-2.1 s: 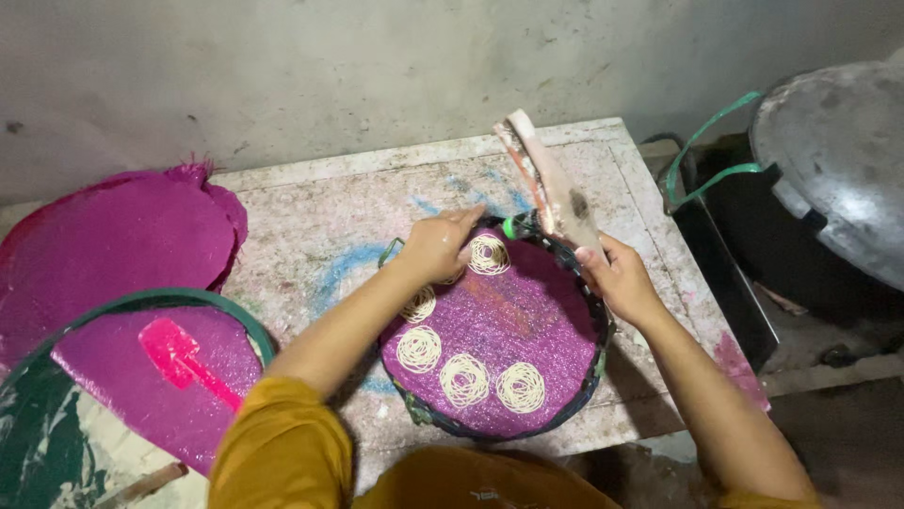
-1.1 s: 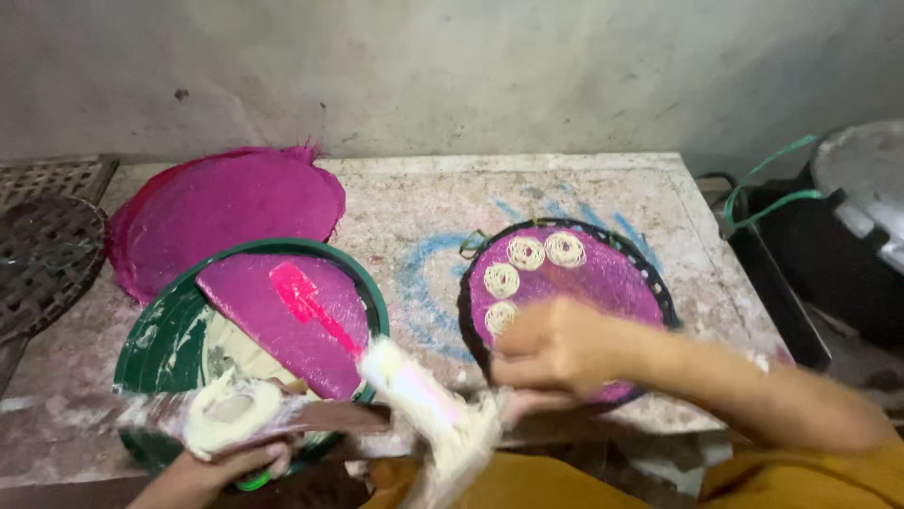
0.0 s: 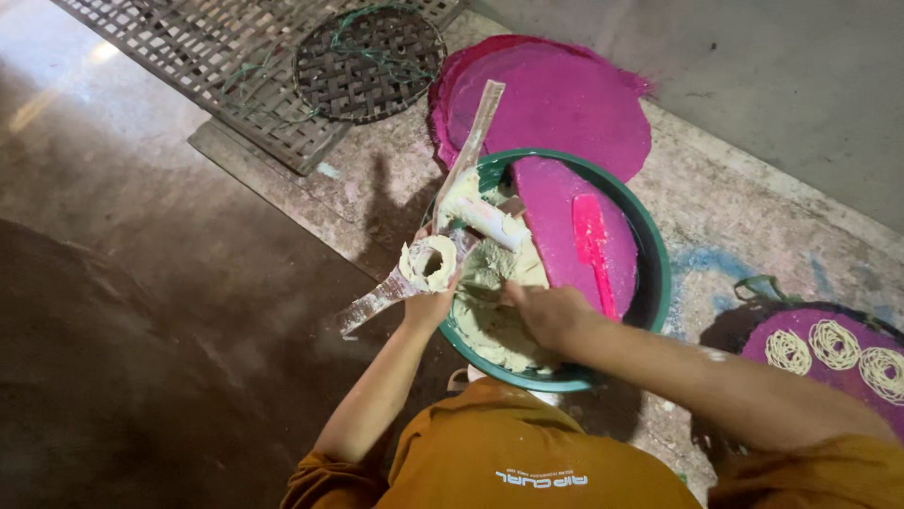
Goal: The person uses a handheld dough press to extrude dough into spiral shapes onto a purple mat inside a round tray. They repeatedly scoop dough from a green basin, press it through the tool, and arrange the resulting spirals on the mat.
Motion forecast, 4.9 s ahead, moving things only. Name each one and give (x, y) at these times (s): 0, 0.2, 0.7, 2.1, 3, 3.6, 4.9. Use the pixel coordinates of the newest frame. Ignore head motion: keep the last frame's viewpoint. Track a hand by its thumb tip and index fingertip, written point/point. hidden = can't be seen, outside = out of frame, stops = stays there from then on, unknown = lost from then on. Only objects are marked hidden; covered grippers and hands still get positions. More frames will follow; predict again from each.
wooden dough press: (445, 240) (448, 244) (455, 246) (491, 250) (477, 181) (448, 155) outside
small wooden dough spatula: (497, 287) (532, 273) (537, 341) (536, 283) (504, 264) (505, 292) (491, 334)
left hand: (464, 263)/(447, 228) (468, 268)/(458, 236) (474, 267)/(467, 236) (486, 277)/(493, 245) (494, 198)/(486, 153) (465, 200)/(464, 198) outside
right hand: (538, 319)/(523, 291) (573, 328)/(548, 279) (568, 367)/(530, 334) (619, 313)/(600, 292) (549, 298)/(538, 264) (528, 329)/(527, 292) outside

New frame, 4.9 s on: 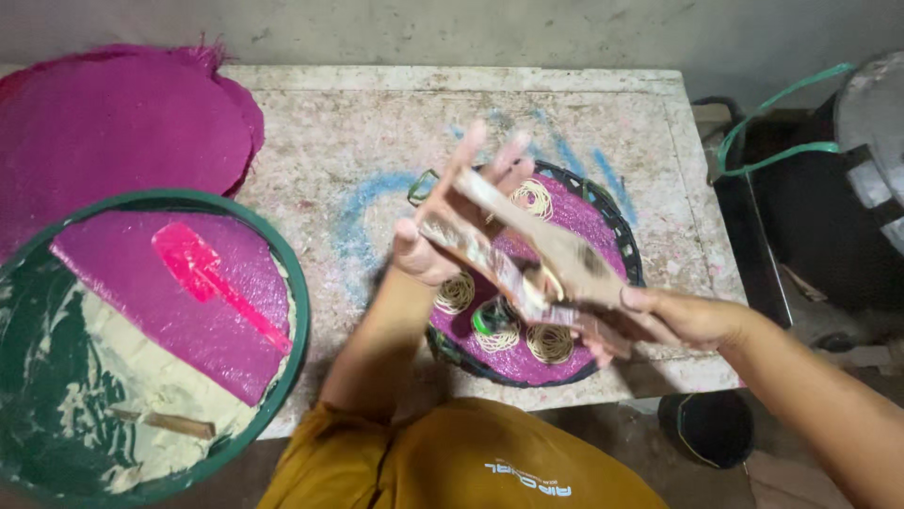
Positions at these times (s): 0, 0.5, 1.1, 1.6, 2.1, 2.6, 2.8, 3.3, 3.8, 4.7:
wooden dough press: (548, 271) (526, 241) (536, 242) (544, 224) (586, 237) (570, 260) (582, 266) (589, 252) (590, 233) (621, 289)
left hand: (426, 238)/(497, 173) (435, 169)/(447, 174) (443, 166)/(457, 170) (486, 184)/(514, 219) (497, 217)/(508, 229) (477, 172)/(498, 200) (486, 182)/(506, 207) (492, 167)/(515, 192) (524, 216)/(538, 228) (541, 194)/(557, 225)
right hand: (625, 293)/(580, 328) (567, 257)/(569, 303) (578, 254)/(587, 306) (585, 241)/(587, 271) (634, 266)/(612, 295) (609, 281)/(613, 314) (624, 283)/(627, 314) (627, 268)/(637, 300) (629, 256)/(616, 264) (658, 311)/(651, 334)

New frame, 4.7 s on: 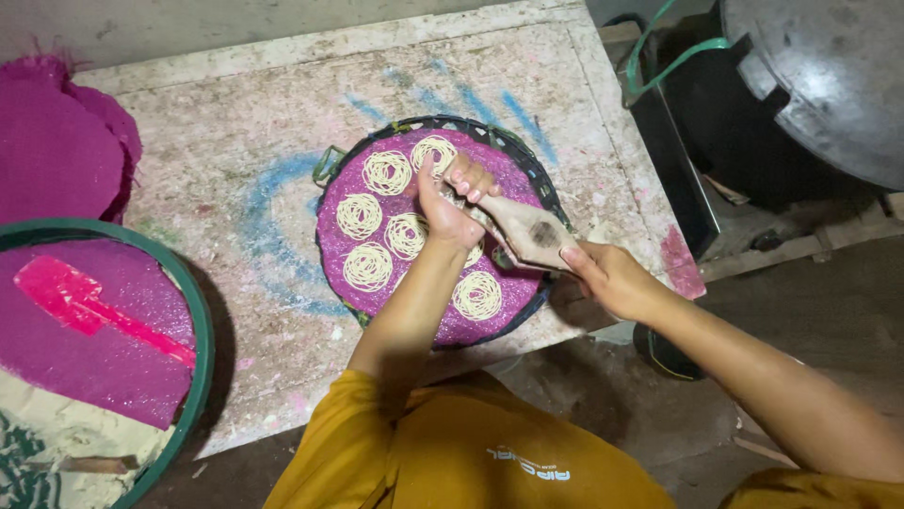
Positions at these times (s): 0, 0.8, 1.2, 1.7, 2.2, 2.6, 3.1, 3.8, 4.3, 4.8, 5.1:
wooden dough press: (528, 235) (549, 211) (569, 204) (608, 213) (625, 225) (425, 356) outside outside outside outside outside
small wooden dough spatula: (88, 464) (88, 464) (88, 464) (88, 464) (88, 464) (88, 464) (88, 464) (88, 464) (44, 429) (32, 381) (120, 421)
left hand: (429, 151)/(451, 181) (452, 134)/(478, 152) (508, 193)/(508, 195) (501, 282)/(511, 258) (504, 271)/(521, 240) (486, 425)/(522, 418) outside outside outside outside outside
right hand: (567, 250)/(571, 274) (590, 228)/(595, 237) (601, 226)/(607, 249) (645, 250)/(616, 250) (665, 274)/(629, 279) (515, 374)/(551, 291) outside/(306, 502) (42, 440)/(39, 422) (104, 416)/(59, 400) (92, 401)/(103, 388) (138, 423)/(152, 412)

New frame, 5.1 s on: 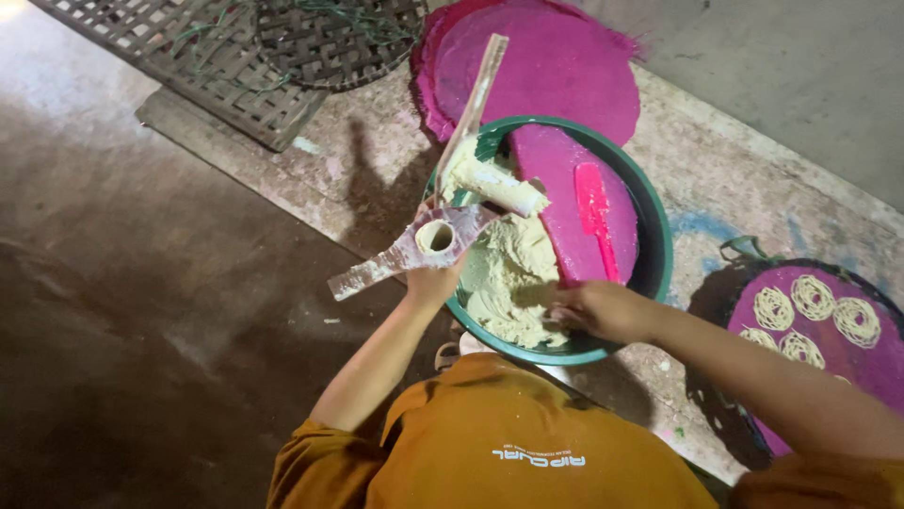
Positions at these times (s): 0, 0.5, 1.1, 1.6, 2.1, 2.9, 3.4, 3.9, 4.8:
wooden dough press: (449, 212) (512, 245) (500, 203) (486, 179) (516, 237) (455, 188) (417, 136) (799, 369) outside
round black tray with purple mat: (812, 361) (812, 361) (812, 361) (812, 361) (812, 361) (812, 361) (812, 361) (812, 361) (833, 382)
small wooden dough spatula: (544, 308) (586, 264) (548, 207) (529, 226) (534, 259) (547, 239) (515, 274) (523, 287) (539, 312)
left hand: (470, 236)/(457, 213) (524, 271)/(529, 231) (506, 222)/(497, 182) (504, 208)/(490, 153) (520, 259)/(526, 206) (469, 220)/(462, 204) (444, 173)/(435, 163) (697, 396)/(721, 364) (769, 382)/(778, 330)
right hand: (556, 320)/(556, 319) (631, 274)/(618, 264) (603, 267)/(596, 224) (557, 268)/(552, 235) (564, 281)/(553, 268) (643, 290)/(614, 256) (547, 305)/(531, 278) outside outside

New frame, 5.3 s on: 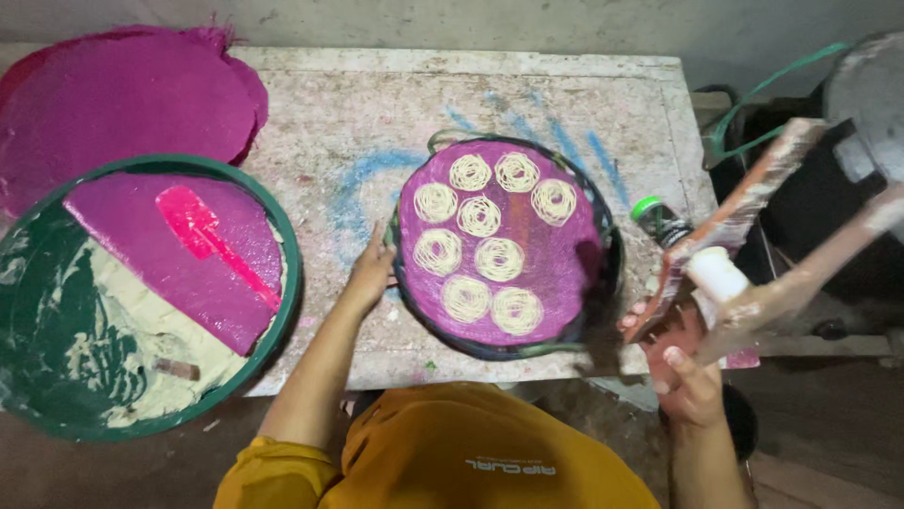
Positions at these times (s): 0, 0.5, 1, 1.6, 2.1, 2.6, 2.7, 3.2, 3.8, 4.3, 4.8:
wooden dough press: (720, 276) (654, 278) (547, 286) (542, 218) (538, 214) (550, 211) (550, 214) (595, 230) (662, 292) (624, 257) (532, 253)
round black tray with purple mat: (503, 247) (485, 257) (478, 254) stops
left hand: (400, 244)/(384, 215) (402, 213)/(407, 182) (461, 210)/(500, 182) (451, 146)/(464, 141) (452, 140)/(466, 138) (468, 132)/(498, 132) (486, 153)/(516, 163) (475, 262)/(476, 227) (492, 260)/(497, 247) (200, 309)/(204, 262) (430, 179)/(449, 182)
right hand: (671, 355)/(666, 290) (640, 357)/(621, 308) (614, 314)/(567, 345) (586, 242)/(579, 288) (579, 240)/(579, 284) (590, 235)/(586, 273) (594, 238)/(587, 270) (637, 269)/(591, 273) (692, 356)/(629, 311) (665, 310)/(603, 274) (581, 259)/(579, 308)

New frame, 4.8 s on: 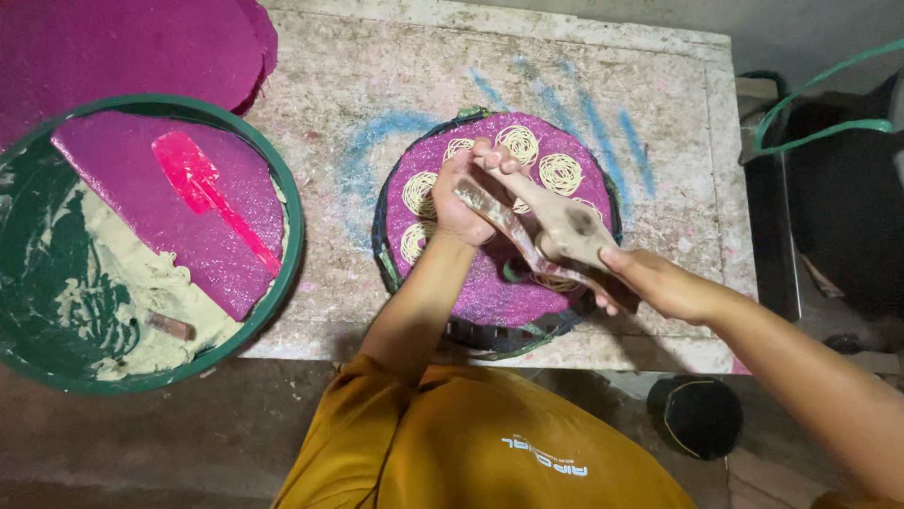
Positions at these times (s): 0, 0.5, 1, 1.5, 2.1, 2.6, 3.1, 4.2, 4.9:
wooden dough press: (558, 238) (543, 217) (549, 211) (574, 205) (478, 246) (467, 243) (483, 233) (619, 247) (648, 311)
round purple mesh mat: (127, 49) (127, 49) (127, 49) (127, 49) (127, 49) (127, 49) (127, 49) (77, 28) (147, 38)
left hand: (457, 146)/(478, 152) (444, 132)/(459, 148) (449, 128)/(476, 135) (492, 258)/(482, 231) (341, 190)/(372, 209) (338, 192)/(366, 210) (369, 190)/(419, 186) (223, 62)/(212, 38) (234, 46)/(230, 40)
right hand: (609, 248)/(598, 298) (585, 241)/(590, 278) (590, 236)/(596, 271) (609, 240)/(602, 261) (528, 253)/(545, 287) (509, 253)/(516, 269) (530, 243)/(525, 240) (618, 307)/(585, 257) (622, 377)/(581, 319)

